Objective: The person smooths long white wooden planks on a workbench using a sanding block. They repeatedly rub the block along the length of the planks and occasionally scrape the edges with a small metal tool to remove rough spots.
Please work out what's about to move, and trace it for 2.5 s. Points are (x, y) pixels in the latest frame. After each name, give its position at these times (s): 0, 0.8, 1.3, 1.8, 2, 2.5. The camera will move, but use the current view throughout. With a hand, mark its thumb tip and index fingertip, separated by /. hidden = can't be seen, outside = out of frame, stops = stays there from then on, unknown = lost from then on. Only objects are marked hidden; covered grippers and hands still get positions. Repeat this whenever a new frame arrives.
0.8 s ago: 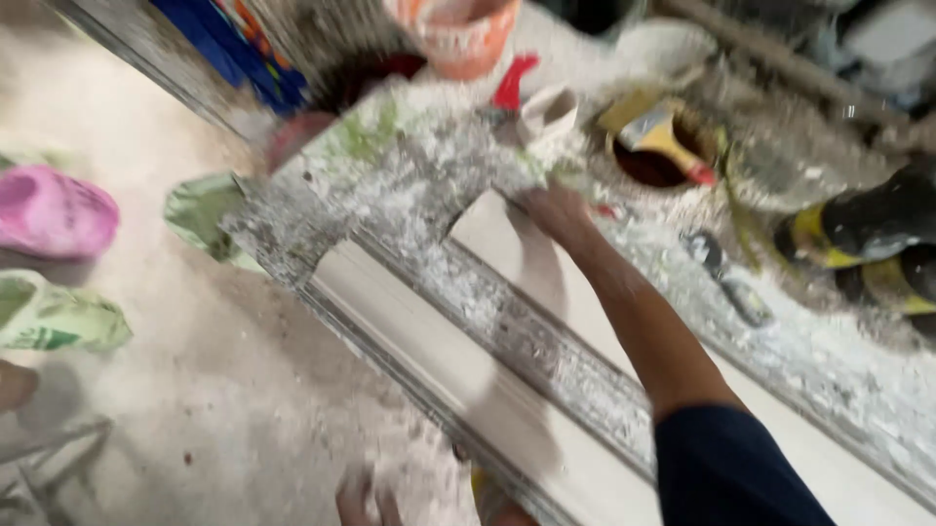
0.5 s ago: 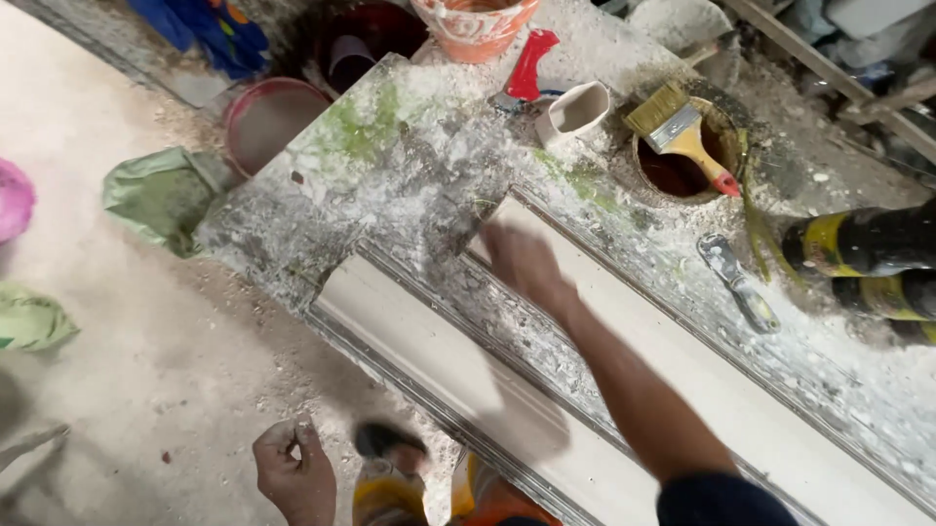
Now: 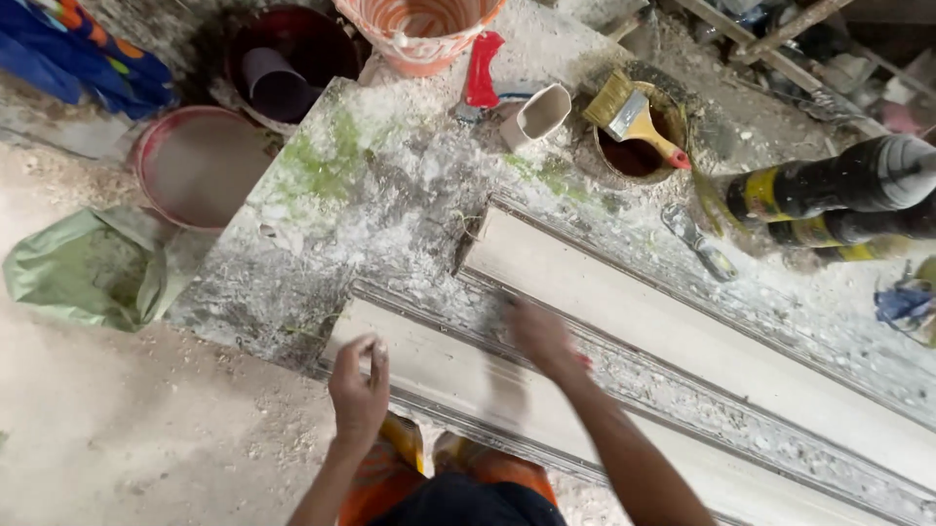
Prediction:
red-handled metal scraping tool: (582, 361) (594, 277) (779, 373) outside outside outside
left hand: (379, 350)/(373, 344) outside outside outside outside outside
right hand: (507, 312)/(515, 318) (532, 291)/(534, 288) (717, 390)/(707, 377) (899, 460)/(896, 455) outside outside

